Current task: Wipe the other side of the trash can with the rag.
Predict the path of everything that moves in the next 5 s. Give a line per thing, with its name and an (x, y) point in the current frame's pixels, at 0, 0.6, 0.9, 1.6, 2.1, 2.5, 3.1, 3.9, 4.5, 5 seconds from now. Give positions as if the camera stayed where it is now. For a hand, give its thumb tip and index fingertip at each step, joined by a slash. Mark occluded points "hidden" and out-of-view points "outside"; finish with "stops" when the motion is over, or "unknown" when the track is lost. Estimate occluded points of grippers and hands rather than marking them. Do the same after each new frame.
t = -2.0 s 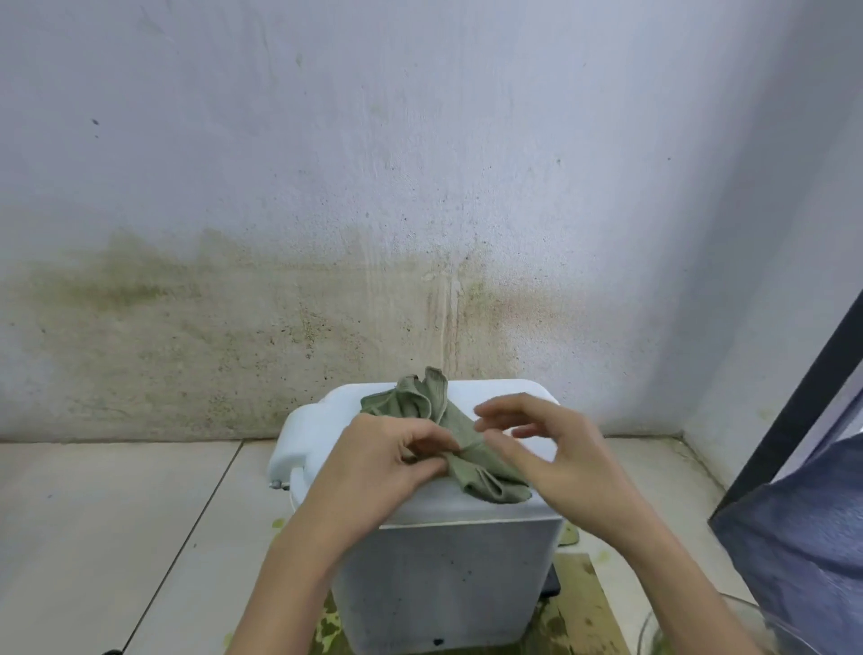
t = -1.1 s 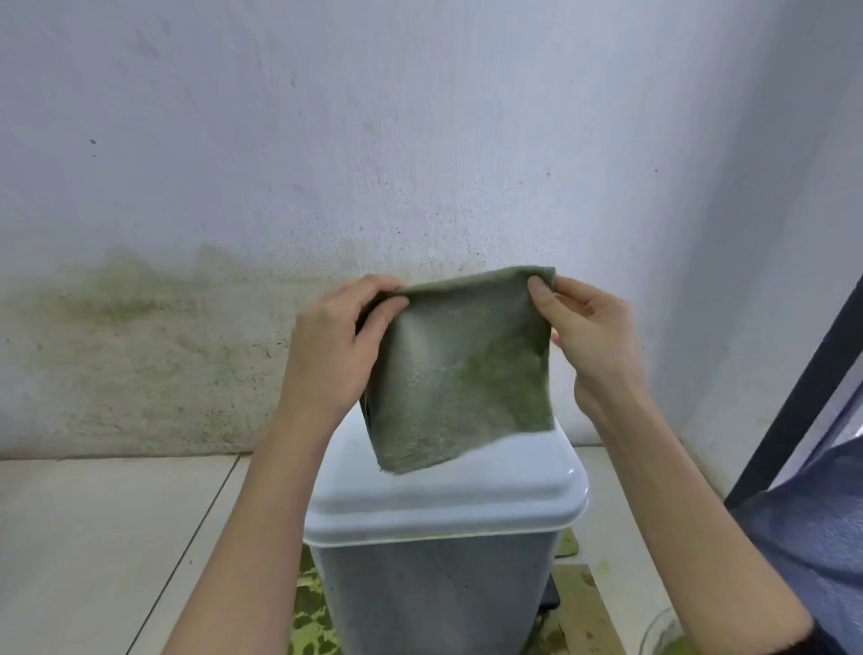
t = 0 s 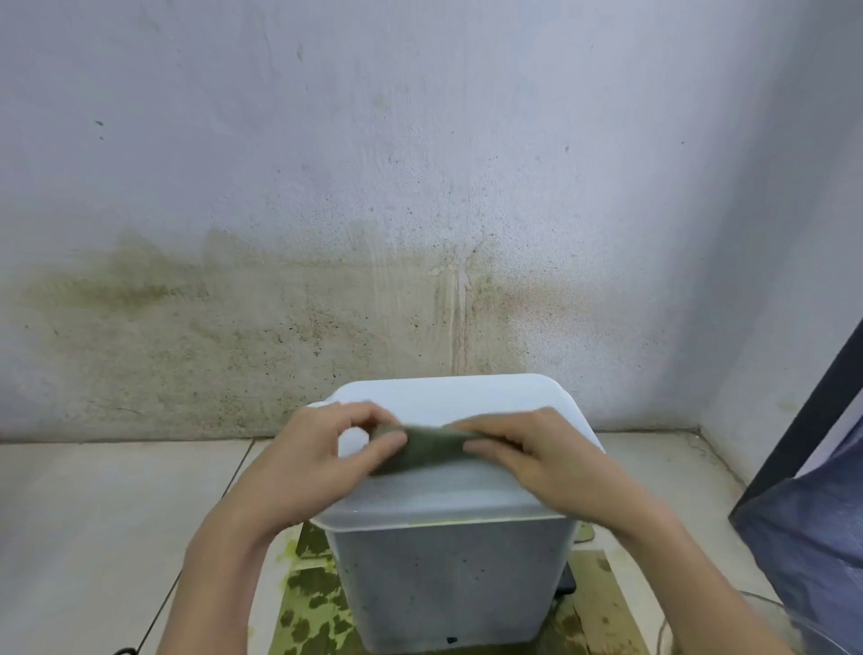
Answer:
green cloth rag: (429, 447) (444, 419) (527, 455) (524, 440) (530, 438) (467, 434) (501, 429) (503, 433) (507, 453) (471, 448)
gray trash can with white lid: (452, 513) (452, 513) (452, 513) (452, 513) (434, 486) (443, 478) (443, 476) (447, 467) stops
left hand: (406, 434)/(408, 436) (313, 373)/(332, 361) (327, 400)/(353, 388) (319, 402)/(357, 392) (332, 372)/(366, 376) (384, 379)/(371, 370) (381, 371)/(371, 369) (379, 346)/(394, 348) (392, 354)/(390, 362) (404, 354)/(404, 355)
right hand: (462, 438)/(437, 427) (366, 422)/(356, 385) (470, 462)/(449, 418) (476, 444)/(456, 405) (525, 443)/(472, 416) (448, 431)/(410, 410) (497, 438)/(456, 398) (478, 423)/(477, 389) (490, 447)/(508, 411) (432, 434)/(451, 398)

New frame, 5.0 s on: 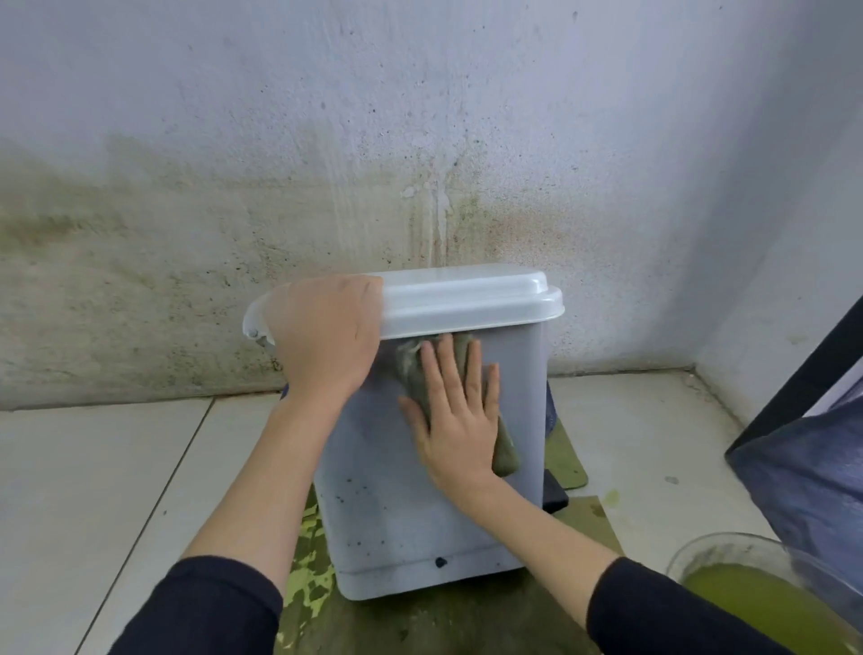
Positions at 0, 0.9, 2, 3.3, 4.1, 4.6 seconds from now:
green cloth rag: (456, 398) (451, 417) (440, 499) (466, 544) (468, 418) (364, 419)
left hand: (367, 285)/(370, 290) (365, 287)/(365, 290) (364, 285)/(365, 289) (364, 285)/(360, 285) (345, 276)/(370, 273) (303, 231)/(368, 276)
right hand: (408, 384)/(430, 339) (435, 410)/(436, 370) (446, 490)/(407, 473) (492, 519)/(522, 535) (450, 428)/(465, 366) (382, 423)/(333, 387)

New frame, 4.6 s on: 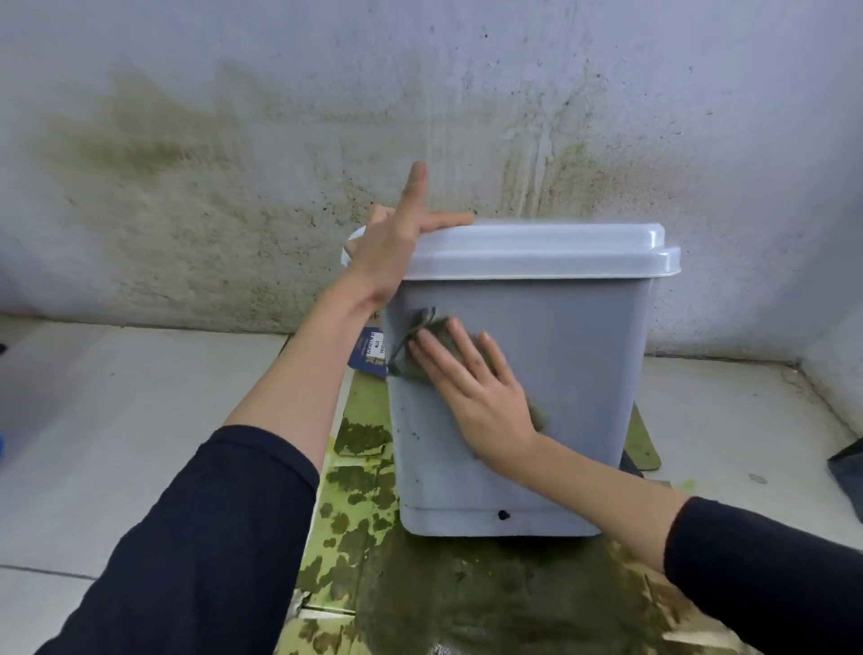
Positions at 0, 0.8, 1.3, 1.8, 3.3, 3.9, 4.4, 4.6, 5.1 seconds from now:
green cloth rag: (452, 367) (470, 522) (465, 518) (432, 498) (504, 523) (571, 517) (550, 531) (582, 458) (491, 423)
gray trash can with white lid: (512, 378) (511, 373) (513, 373) (515, 369) (515, 367) (515, 365) (512, 371) (514, 380) (536, 401)
left hand: (426, 159)/(475, 218) (440, 215)/(473, 213) (440, 215)/(473, 215) (440, 215)/(473, 215) (440, 219)/(468, 217) (444, 220)/(468, 217) (438, 221)/(465, 217) (438, 227)/(467, 221) (432, 277)/(473, 266)
right hand: (467, 374)/(425, 331) (472, 536)/(428, 534) (463, 515)/(415, 511) (415, 509)/(386, 486) (522, 525)/(485, 502) (569, 510)/(614, 500) (579, 520)/(614, 515) (604, 453)/(652, 427) (518, 442)/(487, 395)

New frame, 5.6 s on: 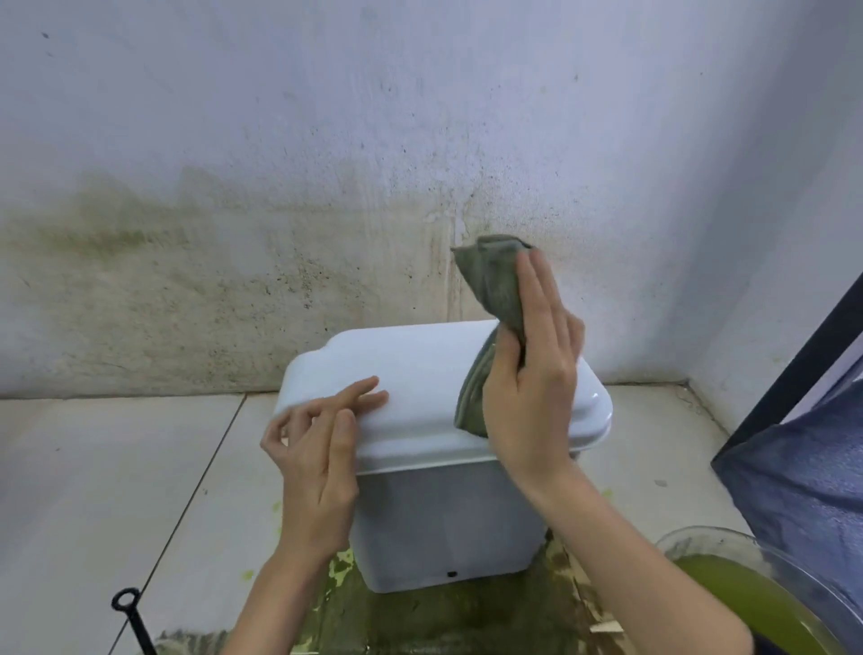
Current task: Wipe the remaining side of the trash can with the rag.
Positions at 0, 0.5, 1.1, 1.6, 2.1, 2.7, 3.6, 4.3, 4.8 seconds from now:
green cloth rag: (491, 324) (477, 390) (466, 314) (448, 336) (460, 443) (472, 419) (533, 333) (523, 357) (491, 435)
gray trash can with white lid: (445, 452) (455, 452) (439, 430) (455, 449) (444, 445) (448, 449) (459, 420) (459, 422) (458, 412)
left hand: (338, 408)/(380, 385) (437, 319)/(411, 316) (403, 321)/(383, 315) (382, 339)/(376, 363) (309, 372)/(341, 364) (338, 371)/(351, 359) (434, 318)/(446, 311) (435, 323)/(446, 311) (437, 288)/(450, 287)
right hand: (514, 328)/(527, 261) (487, 446)/(584, 404) (496, 318)/(530, 280) (469, 297)/(487, 261) (394, 455)/(382, 401) (435, 396)/(427, 362) (527, 315)/(519, 332) (496, 335)/(520, 305) (465, 465)/(471, 419)

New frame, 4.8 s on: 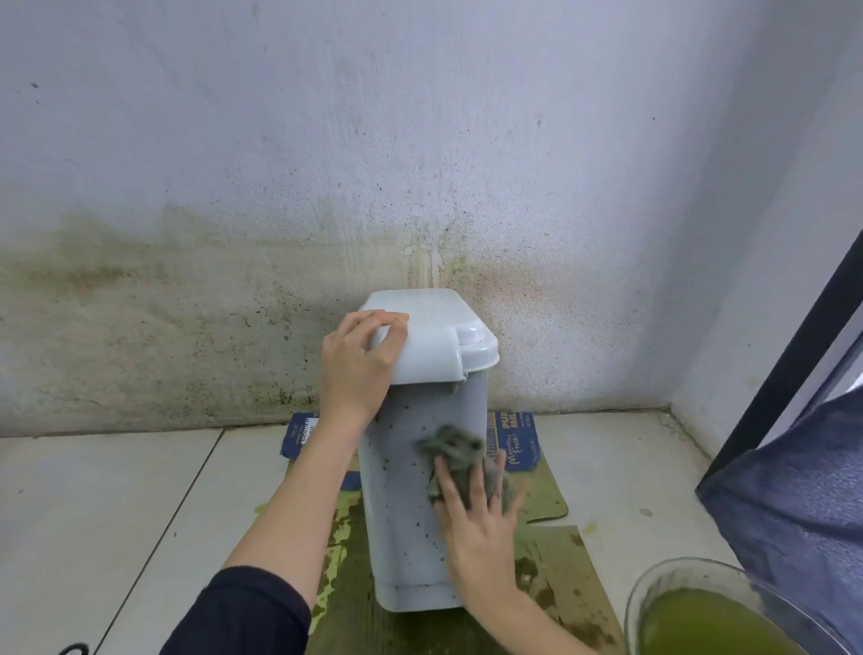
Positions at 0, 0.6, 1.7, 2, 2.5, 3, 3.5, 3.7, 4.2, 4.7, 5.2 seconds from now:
green cloth rag: (461, 466) (437, 461) (418, 570) (398, 401) (409, 437) (407, 438) (414, 435) (402, 504) (461, 401) (478, 491) (475, 393)
gray trash can with white lid: (425, 443) (420, 435) (425, 432) (419, 432) (421, 432) (422, 425) (426, 427) (423, 425) (428, 425) stops
left hand: (402, 319)/(417, 317) (407, 299)/(415, 303) (412, 293)/(417, 302) (408, 294)/(414, 301) (402, 295)/(413, 299) (389, 296)/(403, 313) (393, 294)/(405, 313) (390, 298)/(407, 312) (396, 299)/(410, 312) (387, 302)/(408, 305) (387, 300)/(406, 305)
right hand: (438, 498)/(444, 450) (460, 494)/(422, 445) (433, 581)/(386, 561) (432, 426)/(392, 392) (424, 462)/(399, 433) (432, 455)/(399, 425) (450, 452)/(413, 425) (411, 512)/(370, 487) (461, 415)/(466, 384) (482, 464)/(498, 446) (459, 387)/(470, 350)

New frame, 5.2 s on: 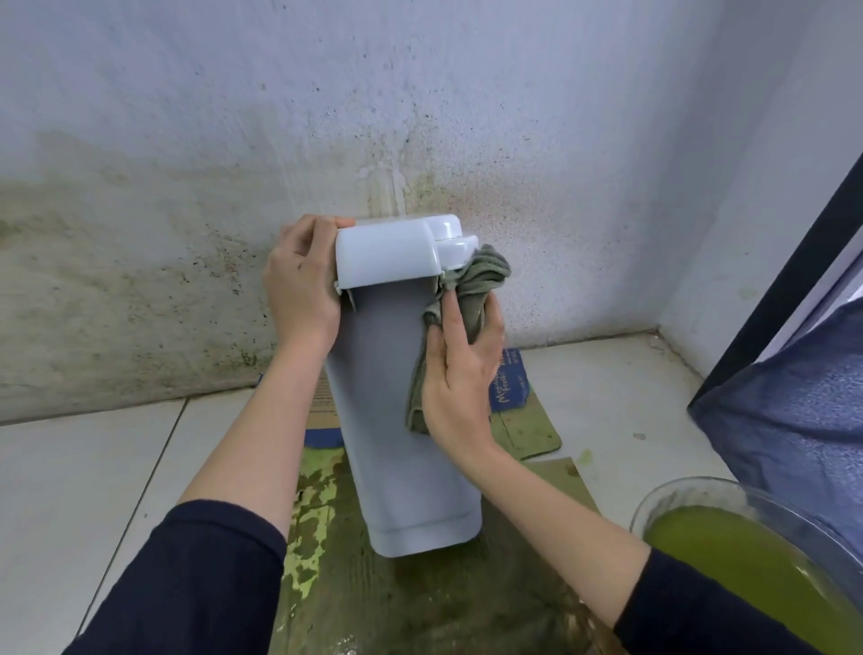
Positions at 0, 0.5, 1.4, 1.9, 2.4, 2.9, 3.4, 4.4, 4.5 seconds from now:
green cloth rag: (456, 331) (466, 322) (409, 457) (473, 365) (459, 454) (490, 365) (495, 484) (319, 474) (305, 486)
gray trash can with white lid: (405, 378) (407, 379) (408, 377) (408, 375) (406, 387) (399, 427) (399, 438) stops
left hand: (334, 224)/(359, 229) (337, 226)/(362, 228) (337, 228)/(363, 233) (338, 230)/(364, 235) (329, 246)/(356, 249) (330, 393)/(361, 376) (323, 418)/(362, 391) (321, 446)/(274, 379) (304, 479)/(254, 417)
right hand: (436, 325)/(445, 279) (442, 316)/(469, 276) (409, 479)/(386, 443) (466, 349)/(485, 312) (493, 400)/(488, 392) (523, 362)/(492, 342) (548, 407)/(494, 403) (376, 416)/(383, 376) (370, 400)/(377, 364)

